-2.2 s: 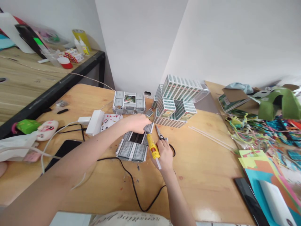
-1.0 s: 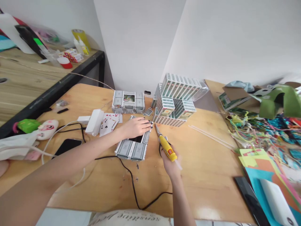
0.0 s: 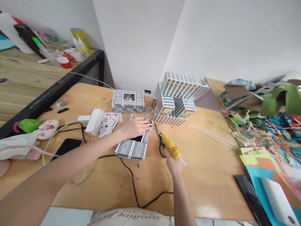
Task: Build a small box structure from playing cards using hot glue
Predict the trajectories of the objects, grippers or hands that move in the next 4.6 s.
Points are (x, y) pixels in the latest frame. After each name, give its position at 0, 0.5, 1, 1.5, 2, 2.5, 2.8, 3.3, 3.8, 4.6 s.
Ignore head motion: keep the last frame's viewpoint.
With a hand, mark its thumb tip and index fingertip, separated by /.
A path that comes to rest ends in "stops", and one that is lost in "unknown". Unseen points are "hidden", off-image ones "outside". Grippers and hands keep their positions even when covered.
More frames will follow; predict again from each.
left hand: (146, 130)/(151, 130) (145, 131)/(151, 130) (140, 130)/(147, 126) (144, 135)/(141, 140) (144, 136)/(141, 141) (140, 138)/(143, 135) (139, 142)/(147, 137) (145, 162)/(148, 137) stops

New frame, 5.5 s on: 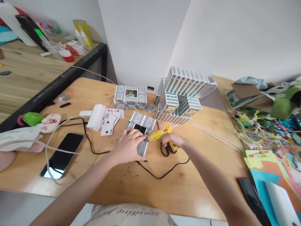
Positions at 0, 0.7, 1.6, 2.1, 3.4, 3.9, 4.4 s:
yellow hot glue gun: (161, 134) (164, 135) (181, 151) (179, 153) (166, 142) stops
left hand: (146, 161)/(149, 138) (146, 161)/(148, 138) (144, 146)/(144, 125) (144, 144)/(144, 122) (145, 143)/(147, 127) (146, 143)/(146, 139) (145, 145)/(146, 129)
right hand: (164, 138)/(166, 140) (167, 144)/(170, 145) (176, 158)/(176, 156) (173, 159)/(173, 158) (161, 147)/(164, 148) (161, 149)/(165, 149) (162, 150)/(166, 150)

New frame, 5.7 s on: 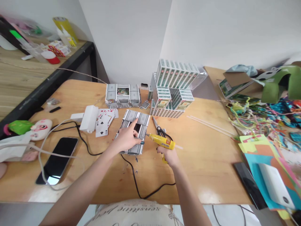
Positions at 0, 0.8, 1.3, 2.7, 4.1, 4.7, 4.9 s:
yellow hot glue gun: (163, 143) (163, 145) (163, 146) (163, 136) (162, 143) (163, 147) (163, 147)
right hand: (160, 150)/(162, 149) (160, 152)/(162, 152) (160, 154)/(161, 153) (158, 143)/(161, 143) (158, 150)/(159, 150) (158, 154)/(159, 154) (158, 154)/(159, 154)

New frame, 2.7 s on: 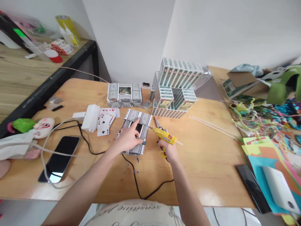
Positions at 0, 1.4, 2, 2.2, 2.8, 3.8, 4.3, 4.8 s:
yellow hot glue gun: (165, 137) (163, 144) (164, 147) (165, 148) (167, 149) (182, 153) (182, 149) (182, 150)
left hand: (143, 141)/(139, 119) (143, 141)/(139, 120) (143, 141)/(139, 119) (143, 141)/(139, 120) (143, 141)/(139, 119) (137, 123)/(147, 111) (127, 129)/(115, 114) (131, 168)/(139, 147)
right hand: (160, 143)/(163, 143) (159, 151)/(161, 151) (160, 154)/(160, 154) (160, 155)/(160, 155) (163, 156)/(163, 155) (174, 158)/(175, 158) (173, 152)/(175, 152) (172, 151)/(175, 151)

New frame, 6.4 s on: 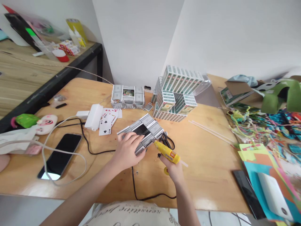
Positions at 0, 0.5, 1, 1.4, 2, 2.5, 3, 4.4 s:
yellow hot glue gun: (167, 153) (168, 153) (163, 148) (159, 142) (158, 140) (159, 140) (161, 142) (176, 149)
left hand: (144, 148)/(146, 139) (144, 146)/(145, 140) (143, 150)/(144, 142) (143, 150)/(143, 143) (143, 149)/(143, 143) (143, 149)/(143, 143) (143, 149)/(143, 143) (146, 150)/(146, 132)
right hand: (160, 156)/(160, 154) (160, 156)/(161, 154) (158, 154)/(157, 148) (158, 150)/(159, 148) (158, 150)/(158, 148) (160, 150)/(163, 151) (163, 152)/(166, 152) (172, 156)/(172, 155)

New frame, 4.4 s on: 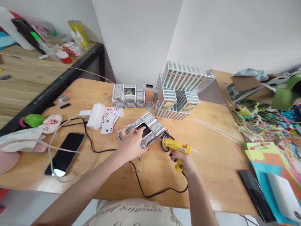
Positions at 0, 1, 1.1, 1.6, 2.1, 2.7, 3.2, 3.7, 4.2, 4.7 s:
yellow hot glue gun: (177, 148) (177, 148) (177, 148) (177, 149) (176, 149) (177, 150) (182, 147) (171, 131) stops
left hand: (147, 148)/(146, 131) (146, 153)/(148, 128) (145, 153)/(149, 128) (142, 151)/(151, 127) (142, 150)/(152, 128) (144, 148)/(152, 127) (150, 136)/(153, 123) (150, 135)/(153, 121) (151, 134)/(153, 120) (152, 133)/(154, 122)
right hand: (173, 155)/(173, 154) (172, 155)/(172, 153) (172, 156)/(172, 153) (171, 155)/(171, 152) (171, 155)/(170, 153) (171, 156)/(171, 153) (174, 148)/(175, 144) (163, 133)/(165, 132) stops

